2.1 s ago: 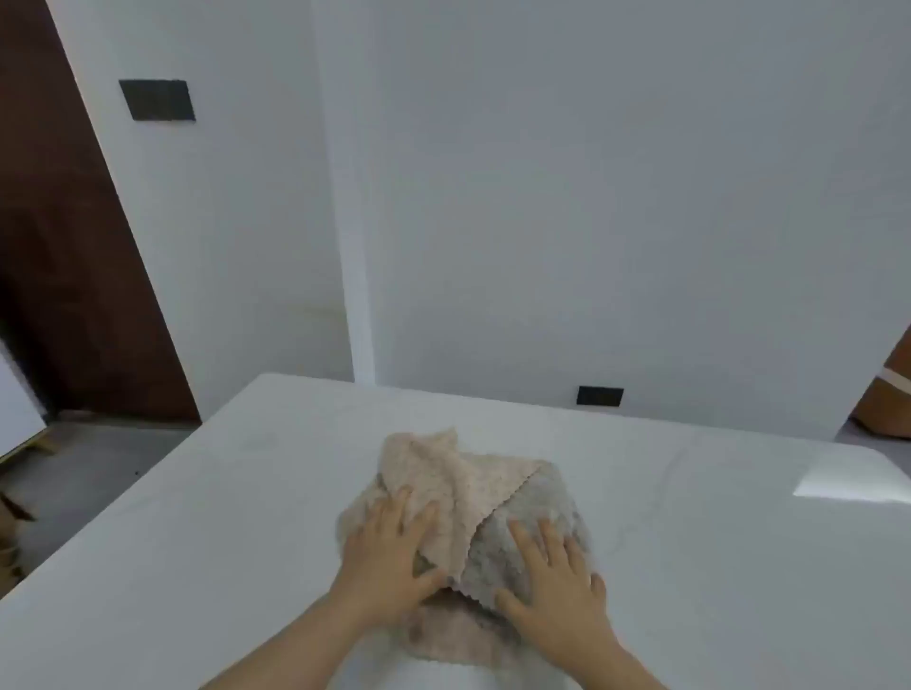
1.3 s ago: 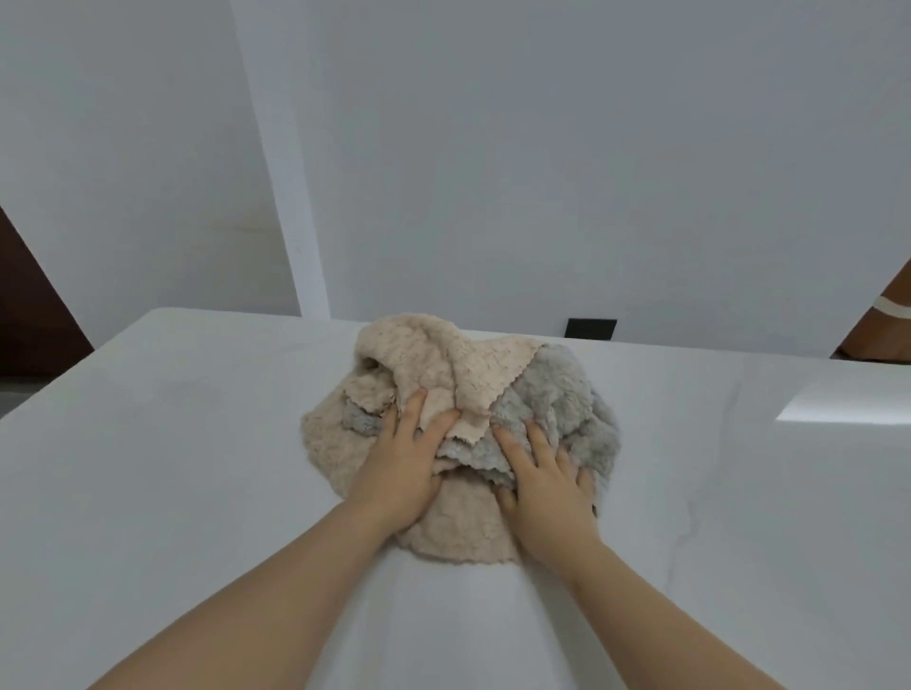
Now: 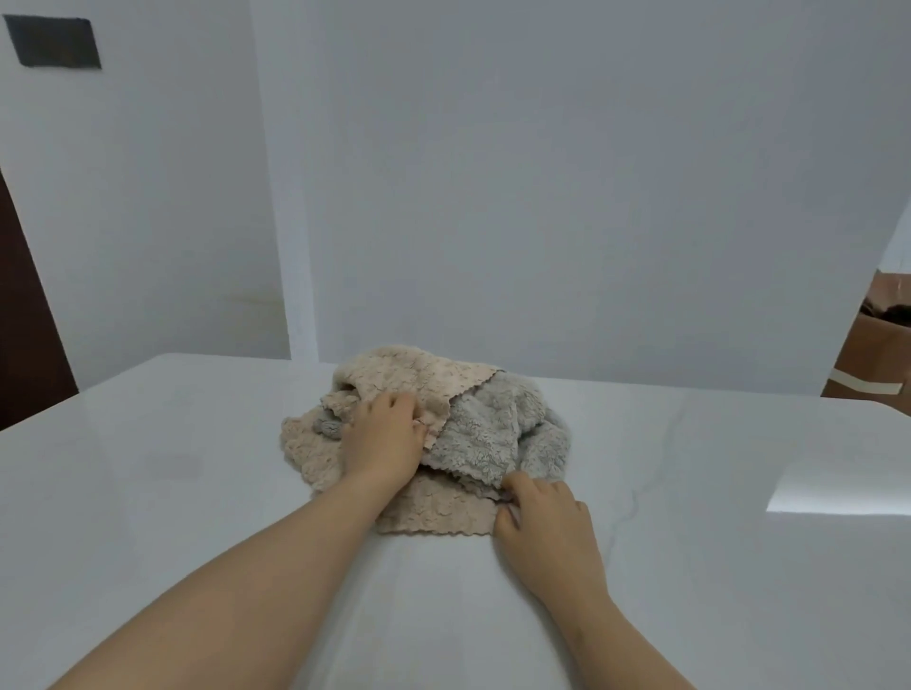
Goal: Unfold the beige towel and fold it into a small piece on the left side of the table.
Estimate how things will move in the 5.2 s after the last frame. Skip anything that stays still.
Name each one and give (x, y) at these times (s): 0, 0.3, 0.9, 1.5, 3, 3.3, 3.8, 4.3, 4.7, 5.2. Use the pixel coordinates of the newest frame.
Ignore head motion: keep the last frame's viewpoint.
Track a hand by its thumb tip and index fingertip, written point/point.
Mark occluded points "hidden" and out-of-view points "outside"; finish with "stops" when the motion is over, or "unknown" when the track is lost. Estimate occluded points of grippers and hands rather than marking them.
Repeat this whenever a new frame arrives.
beige textured towel: (410, 380) (397, 362) (317, 534) (263, 581) outside outside outside outside (267, 644) outside
left hand: (423, 414)/(418, 409) (386, 349)/(383, 356) (289, 550)/(284, 573) (248, 583)/(269, 596) (305, 622)/(311, 581) (297, 626)/(283, 637) (211, 589)/(212, 547) (201, 543)/(175, 508) (172, 513)/(180, 520) (200, 553)/(226, 543)
right hand: (507, 492)/(501, 479) (509, 496)/(502, 479) (436, 573)/(425, 515) (346, 606)/(364, 531) (398, 600)/(402, 550) (403, 596)/(405, 569) (444, 557)/(437, 519) (449, 530)/(444, 526) (416, 475)/(403, 458) (395, 528)/(400, 482)

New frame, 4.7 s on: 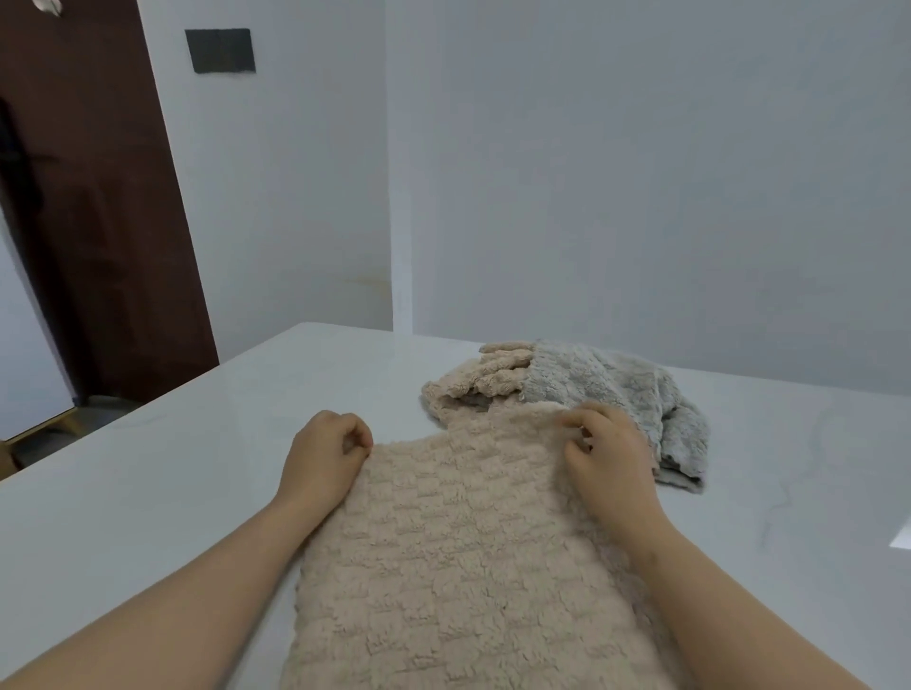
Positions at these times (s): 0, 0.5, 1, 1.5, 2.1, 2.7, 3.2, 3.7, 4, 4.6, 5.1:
beige textured towel: (477, 555) (483, 589) (486, 640) (487, 584) (482, 564) (497, 645) (491, 611) (474, 584) (476, 581) (476, 586) (469, 575)
left hand: (358, 448)/(373, 452) (399, 479)/(415, 475) outside (330, 665)/(389, 610) (349, 572)/(335, 527) (320, 615)/(313, 641) (315, 499)/(314, 531) (334, 494)/(331, 516) (319, 508)/(326, 490) (357, 498)/(347, 494) (335, 487)/(322, 479)
right hand: (571, 438)/(554, 422) (558, 481)/(556, 442) outside (668, 687)/(601, 637) (651, 575)/(632, 597) (648, 637)/(693, 685) (652, 550)/(654, 566) (610, 515)/(626, 547) (606, 522)/(619, 529) (598, 526)/(603, 524) (611, 507)/(619, 492)

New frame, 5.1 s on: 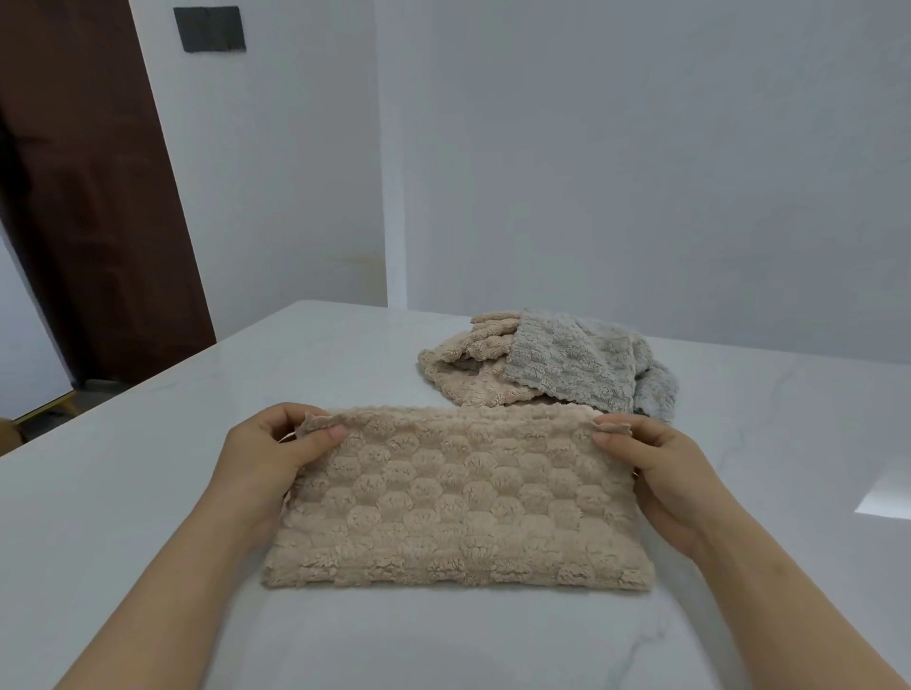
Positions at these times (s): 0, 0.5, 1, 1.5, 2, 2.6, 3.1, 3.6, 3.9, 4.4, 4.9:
beige textured towel: (463, 498) (469, 472) (473, 511) (478, 500) (472, 501) (493, 501) (449, 511) (421, 517) (420, 507) (418, 511) (411, 511)
left hand: (345, 430)/(334, 421) (317, 384)/(318, 391) (329, 445)/(343, 443) (356, 458)/(374, 432) (499, 505)/(480, 453) (487, 512)/(483, 459) (353, 423)/(373, 426) (388, 450)/(396, 455) (368, 474)/(365, 468) (404, 472)/(397, 430) (394, 489)/(378, 448)
right hand: (584, 442)/(590, 427) (607, 380)/(620, 396) (593, 432)/(591, 449) (586, 452)/(581, 407) (584, 481)/(583, 427) (609, 459)/(606, 431) (455, 413)/(454, 372) (391, 439)/(390, 435) (444, 438)/(436, 445) (421, 469)/(417, 435) (433, 486)/(431, 452)

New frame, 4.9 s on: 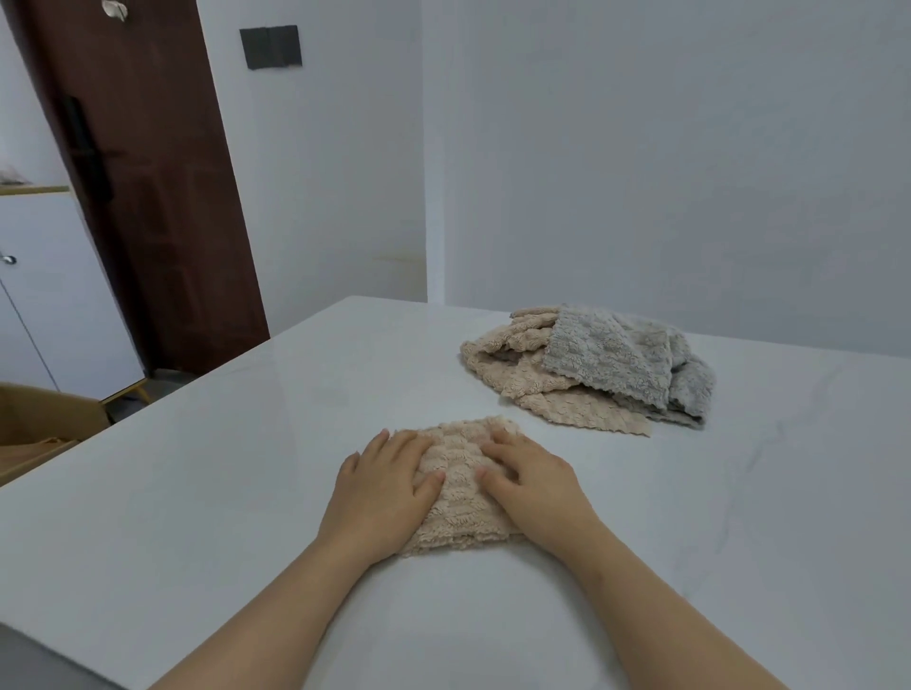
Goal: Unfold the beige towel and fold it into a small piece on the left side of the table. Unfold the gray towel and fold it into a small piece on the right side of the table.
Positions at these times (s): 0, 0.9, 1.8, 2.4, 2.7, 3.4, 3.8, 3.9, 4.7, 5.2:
beige textured towel: (455, 487) (432, 478) (279, 372) (271, 373) (256, 359) stops
gray textured towel: (612, 354) (612, 354) (612, 354) (612, 354) (612, 354) (612, 354) (613, 355) (613, 353) (564, 420) (561, 423)
left hand: (445, 460)/(429, 426) (402, 415)/(377, 422) (222, 348)/(248, 331) (245, 318)/(260, 311) (332, 307)/(346, 307) (559, 392)/(577, 362) (573, 371)/(579, 369) (577, 363)/(580, 366) (508, 501)/(509, 497) (516, 454)/(514, 455)
right hand: (479, 460)/(477, 431) (469, 424)/(481, 437) (276, 334)/(281, 331) (297, 342)/(306, 348) (384, 332)/(379, 336) (626, 396)/(621, 378) (633, 389)/(630, 395) (635, 384)/(632, 393) (588, 507)/(584, 513) (614, 470)/(616, 473)

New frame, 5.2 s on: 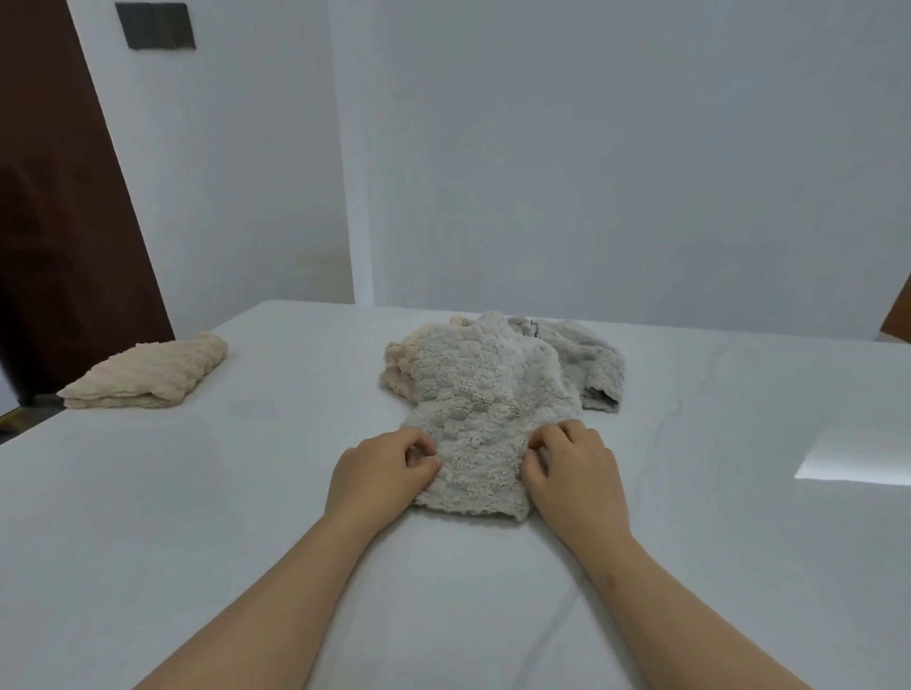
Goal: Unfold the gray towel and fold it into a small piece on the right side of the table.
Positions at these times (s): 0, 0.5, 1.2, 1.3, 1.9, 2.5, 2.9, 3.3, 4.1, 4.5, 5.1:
gray textured towel: (487, 415) (485, 420) (462, 421) (447, 433) (432, 438) (440, 445) (468, 462) (476, 488) (481, 489) (488, 526) (478, 520)
left hand: (442, 451)/(439, 452) (425, 432)/(424, 424) (364, 434)/(355, 440) (356, 438)/(342, 429) (381, 425)/(391, 411) (382, 428)/(390, 416) (392, 419)/(388, 403) (404, 442)/(404, 440) (419, 400)/(435, 376) (443, 412)/(460, 412) (427, 381)/(430, 350)
right hand: (535, 455)/(537, 458) (567, 438)/(560, 427) (575, 433)/(564, 426) (559, 437)/(549, 430) (491, 426)/(493, 378) (513, 447)/(490, 381) (574, 452)/(555, 440) (529, 431)/(528, 413) (533, 387)/(520, 363) (528, 435)/(527, 405) (533, 426)/(528, 400)

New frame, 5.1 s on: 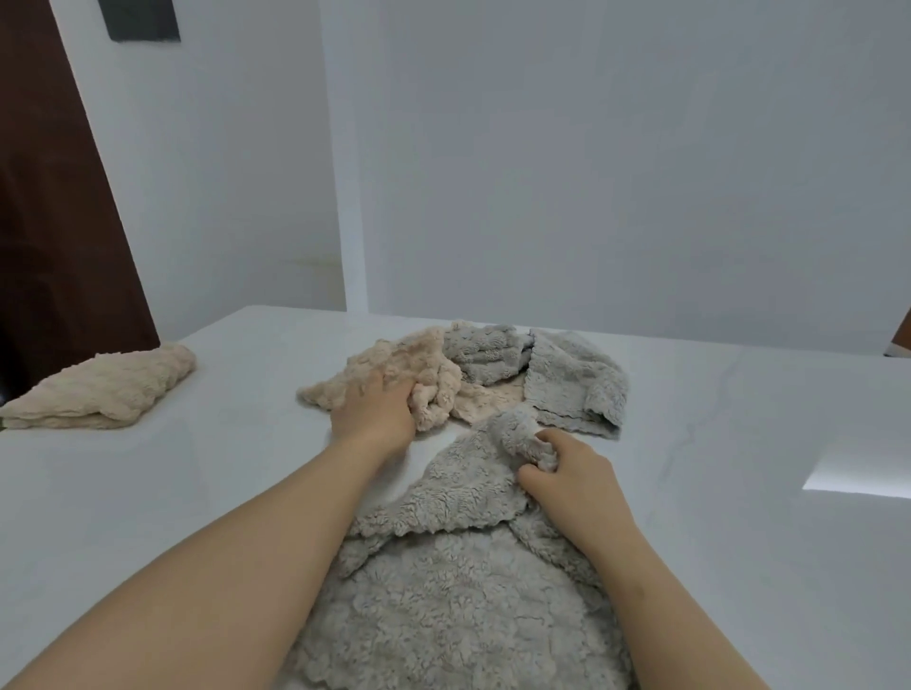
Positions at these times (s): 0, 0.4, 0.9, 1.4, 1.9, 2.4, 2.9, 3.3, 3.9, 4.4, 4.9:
gray textured towel: (463, 562) (449, 591) (400, 567) (409, 557) (436, 549) (434, 550) (435, 573) (407, 604) (419, 553) (415, 588) (419, 578)
left hand: (408, 403)/(413, 367) (454, 512)/(455, 485) (293, 436)/(284, 403) (354, 471)/(366, 457) (355, 470)/(370, 451) (391, 500)/(395, 459) (379, 513)/(383, 461) outside/(389, 669) (224, 616)/(259, 594) (214, 549)/(175, 606) (258, 480)/(232, 522)
right hand: (526, 459)/(520, 428) (480, 468)/(475, 439) (486, 490)/(462, 447) (483, 466)/(473, 426) (533, 449)/(524, 446) (466, 463)/(486, 442) (477, 473)/(479, 448) outside/(470, 668) (595, 628)/(558, 596) (582, 573)/(630, 627) (581, 530)/(579, 546)

